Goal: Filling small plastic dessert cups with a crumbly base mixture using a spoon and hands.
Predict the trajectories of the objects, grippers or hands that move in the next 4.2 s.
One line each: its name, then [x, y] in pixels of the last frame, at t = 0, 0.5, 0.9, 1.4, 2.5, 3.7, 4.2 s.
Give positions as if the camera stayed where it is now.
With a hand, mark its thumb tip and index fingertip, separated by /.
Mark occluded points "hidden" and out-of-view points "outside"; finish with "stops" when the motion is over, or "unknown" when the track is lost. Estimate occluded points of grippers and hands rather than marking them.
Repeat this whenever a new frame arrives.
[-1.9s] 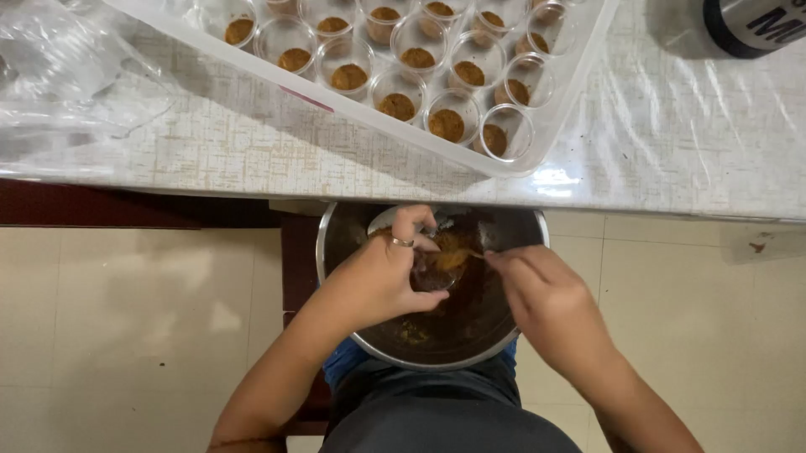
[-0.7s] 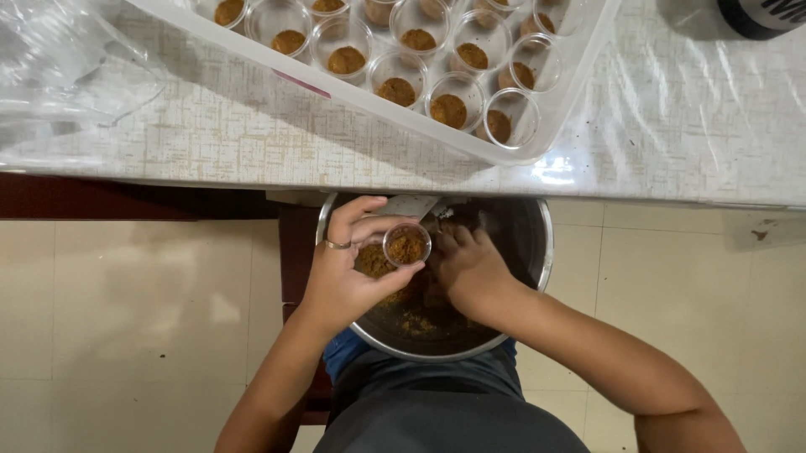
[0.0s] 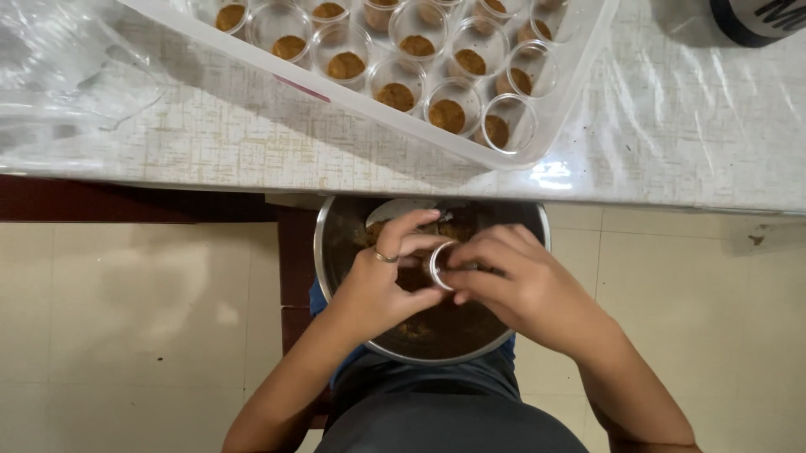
small gold spoon: hidden hidden hidden hidden [470, 265] [442, 236] hidden
clear plastic dessert cup: [440, 266] [442, 269] [447, 269] [447, 264] outside hidden hidden
crumb-coated clear plastic cup: [453, 266] [455, 261] [458, 262] [456, 254] [442, 294] stops
left hand: [447, 293]/[426, 210] [443, 297]/[410, 215] [451, 297]/[443, 254] [451, 279]/[443, 248] outside [254, 27]/outside [282, 239]/[310, 245]
right hand: [464, 303]/[450, 276] [461, 269]/[440, 235] [470, 260]/[443, 231] [443, 264]/[437, 233] [473, 310]/[471, 251] [468, 257]/[448, 235] [481, 247]/[470, 229]

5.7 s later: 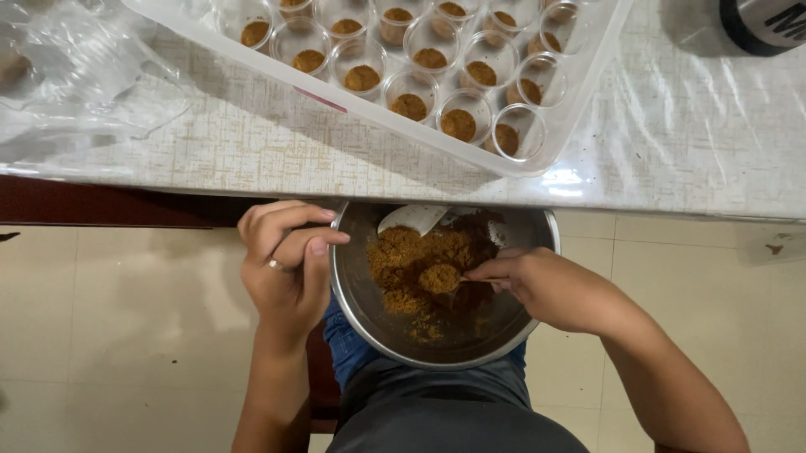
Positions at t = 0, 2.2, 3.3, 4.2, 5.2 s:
small gold spoon: [461, 278] [476, 266] [462, 245] stops
clear plastic dessert cup: hidden hidden [438, 258] [401, 251] [448, 286]
crumb-coated clear plastic cup: [452, 296] [452, 296] [452, 296] [460, 272] [472, 275]
left hand: [320, 230]/[339, 238] outside [423, 239]/[430, 251] [368, 235]/[396, 226] [400, 248]/[422, 211]
right hand: [509, 288]/[467, 274] [519, 290]/[480, 271] [528, 279]/[488, 244] [475, 268]/[475, 257] [456, 282]/[446, 269]

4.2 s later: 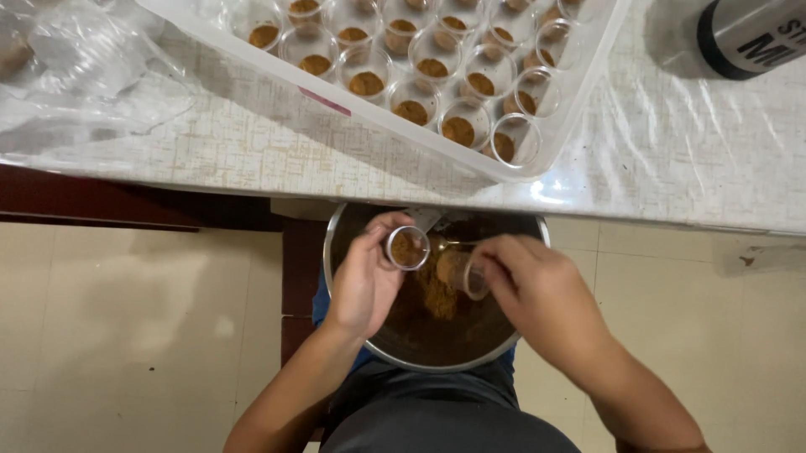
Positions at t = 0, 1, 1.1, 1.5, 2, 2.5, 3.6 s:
clear plastic dessert cup: [407, 248] [452, 283] [450, 288] [461, 292] [455, 304] [444, 279] outside
crumb-coated clear plastic cup: [462, 272] [472, 277] [470, 285] [476, 288] [468, 300] [491, 280] [458, 308]
left hand: [375, 231]/[403, 224] [408, 244]/[429, 210] [407, 239]/[434, 208] [415, 240]/[439, 209] [437, 273]/[431, 224] [454, 304]/[463, 262] outside
right hand: [482, 265]/[482, 255] [460, 281]/[451, 267] [461, 282]/[456, 260] [465, 305]/[446, 297] [470, 308]/[447, 300] [510, 266]/[503, 256] [488, 318]/[465, 295]

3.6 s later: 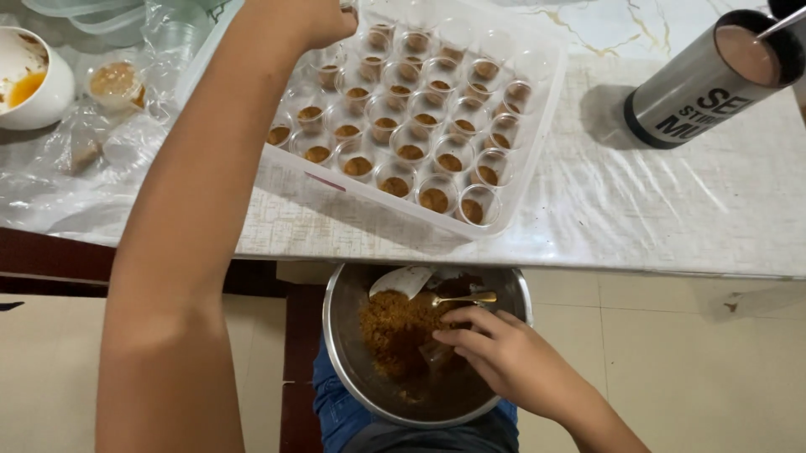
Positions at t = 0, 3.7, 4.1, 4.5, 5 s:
right hand: [461, 357]/[439, 337] outside outside outside outside

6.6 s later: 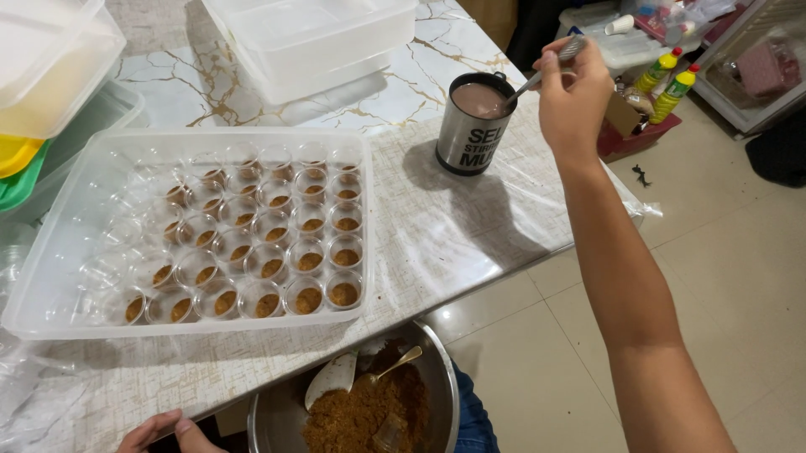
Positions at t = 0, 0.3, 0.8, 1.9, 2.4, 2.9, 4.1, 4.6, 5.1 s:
small gold spoon: [392, 366] [392, 366] [392, 366] [392, 366] [392, 366] [392, 366] [353, 410] [352, 400] [338, 413]
long silver spoon: [533, 81] [535, 75] [511, 79] [503, 74] [484, 109] [484, 109] [484, 109] [484, 109] hidden
left hand: [176, 414]/[161, 424] [174, 412]/[154, 426] [179, 419]/[158, 429] [181, 427]/[162, 437] outside [292, 431]/[289, 416] unknown
right hand: [545, 52]/[544, 53] [554, 47]/[555, 48] [514, 59]/[521, 56] [519, 52]/[522, 45] [556, 176]/[552, 170] [385, 437]/[364, 432] [370, 410]/[361, 406] [372, 401]/[361, 400] [364, 397]/[337, 403]

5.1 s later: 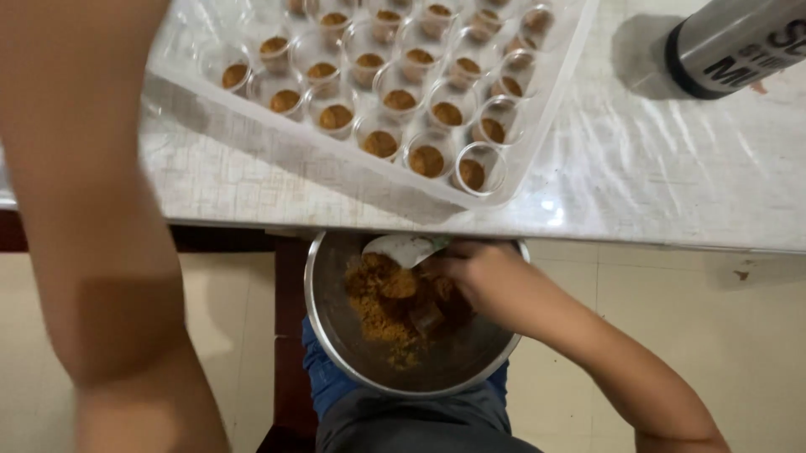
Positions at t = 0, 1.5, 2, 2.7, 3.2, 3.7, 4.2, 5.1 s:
small gold spoon: [418, 278] hidden [446, 262] [446, 262] hidden hidden hidden hidden
clear plastic dessert cup: hidden [411, 277] [434, 286] [422, 275] [439, 279] [439, 283] [446, 281] [449, 286]
crumb-coated clear plastic cup: [426, 316] [426, 316] [443, 306] [484, 284] [463, 276] [466, 273] [472, 275] [476, 280]
right hand: [460, 281]/[429, 272] [474, 314]/[466, 294] [423, 317]/[418, 312] [502, 276]/[495, 257] [461, 263]/[442, 232] [454, 260]/[437, 235] [458, 266]/[442, 250] [459, 276]/[445, 253]

